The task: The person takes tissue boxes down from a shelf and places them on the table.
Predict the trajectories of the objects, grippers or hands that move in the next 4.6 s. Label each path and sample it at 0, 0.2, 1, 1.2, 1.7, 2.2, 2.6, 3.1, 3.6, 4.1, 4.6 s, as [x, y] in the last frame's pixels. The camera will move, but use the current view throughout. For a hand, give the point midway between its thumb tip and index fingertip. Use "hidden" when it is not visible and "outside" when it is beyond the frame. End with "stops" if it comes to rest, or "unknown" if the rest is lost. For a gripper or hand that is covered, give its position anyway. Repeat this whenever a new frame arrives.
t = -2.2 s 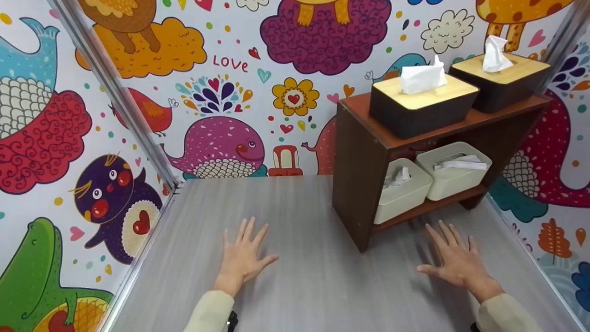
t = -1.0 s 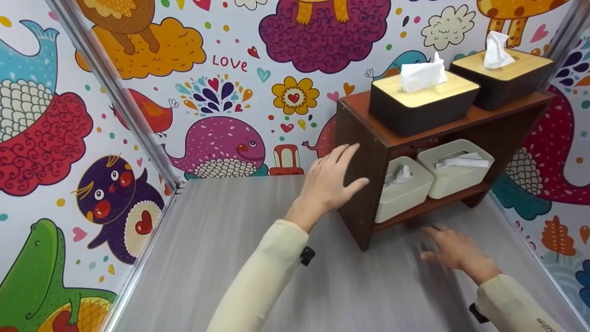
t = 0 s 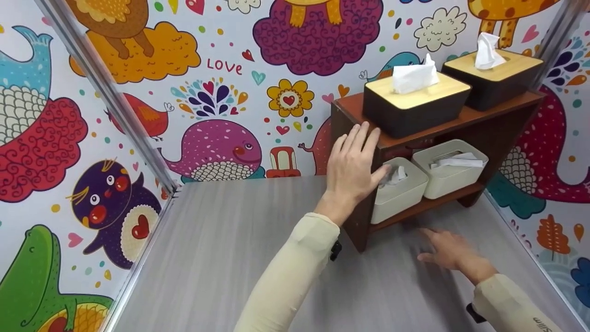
brown wooden shelf: [436, 138] [436, 139] [427, 139] [421, 140] [411, 141] [401, 143] [395, 145] [379, 146] [346, 144] [325, 142] [322, 142]
left hand: [383, 151] [384, 151] [363, 147] [354, 147] [332, 146] [313, 146] [302, 146] [285, 145] [256, 143] [235, 141] [233, 148]
right hand: [418, 249] [422, 250] [423, 251] [424, 250] [449, 235] [514, 186] [503, 146] [479, 148] [441, 137] [415, 138] [411, 137]

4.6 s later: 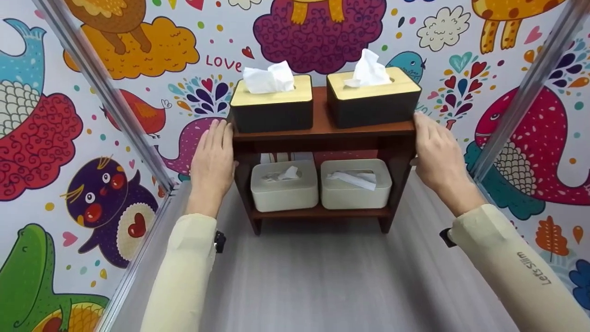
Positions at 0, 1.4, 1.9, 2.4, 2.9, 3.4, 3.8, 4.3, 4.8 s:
black tissue box with wooden lid: [372, 93] [368, 95] [369, 95] [365, 99] [363, 100] [363, 101] [364, 102] [371, 108] [369, 125]
right hand: [413, 138] [376, 80] [370, 84] [366, 87] [362, 97] [359, 102] [361, 105] [368, 117] [370, 138]

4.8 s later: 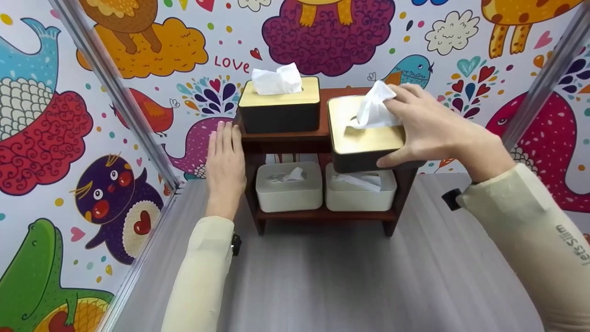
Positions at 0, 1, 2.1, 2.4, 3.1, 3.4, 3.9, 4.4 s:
black tissue box with wooden lid: [376, 127] [363, 194] [382, 248] [394, 254] [423, 260] [430, 261] [438, 259] [441, 257]
right hand: [377, 141] [365, 209] [384, 256] [395, 261] [424, 266] [431, 267] [442, 266] [446, 265]

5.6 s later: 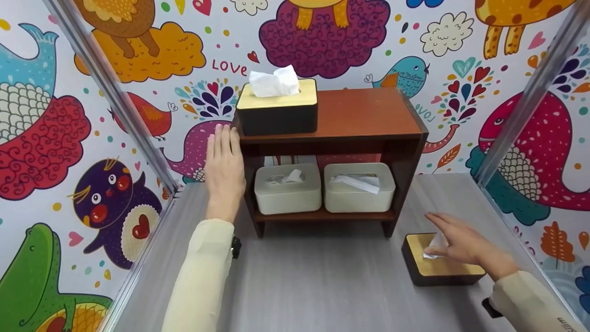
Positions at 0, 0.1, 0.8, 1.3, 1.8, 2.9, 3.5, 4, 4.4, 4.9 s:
black tissue box with wooden lid: [277, 104] [277, 104] [277, 104] [277, 104] [277, 104] [278, 105] [279, 105] [302, 110] [302, 112] [297, 113]
right hand: [423, 237] [417, 238] [372, 240] [336, 215] [324, 156] [296, 106] [302, 110] [329, 123] [312, 108] [303, 111]

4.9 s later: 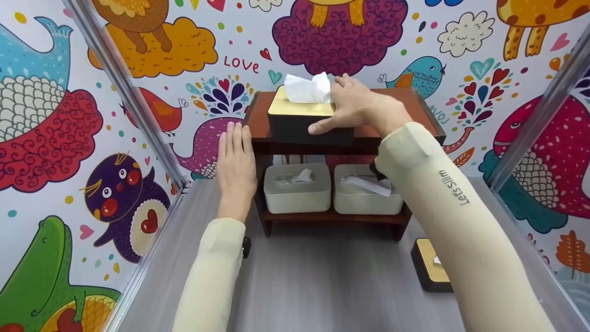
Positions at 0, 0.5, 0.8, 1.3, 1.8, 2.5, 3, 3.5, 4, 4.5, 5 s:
black tissue box with wooden lid: [310, 113] [311, 114] [312, 116] [319, 125] [327, 146] [329, 187] [335, 210] [351, 233] [364, 250] [373, 261] [377, 264]
right hand: [317, 110] [313, 115] [317, 118] [324, 128] [332, 148] [338, 189] [343, 213] [354, 235] [363, 251] [373, 265] [379, 269]

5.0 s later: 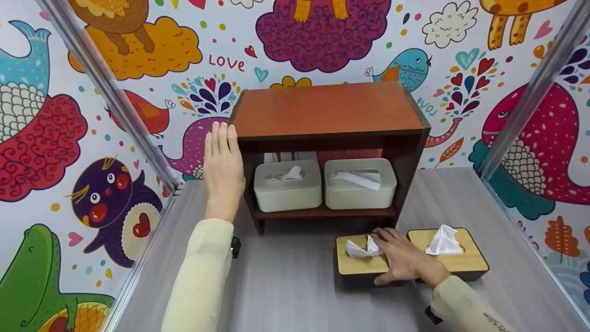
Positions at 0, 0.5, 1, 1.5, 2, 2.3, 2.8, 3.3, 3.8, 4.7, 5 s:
right hand: [372, 262] [375, 263] [374, 265] [374, 264] [361, 242] [352, 221] [351, 190] [351, 183] stops

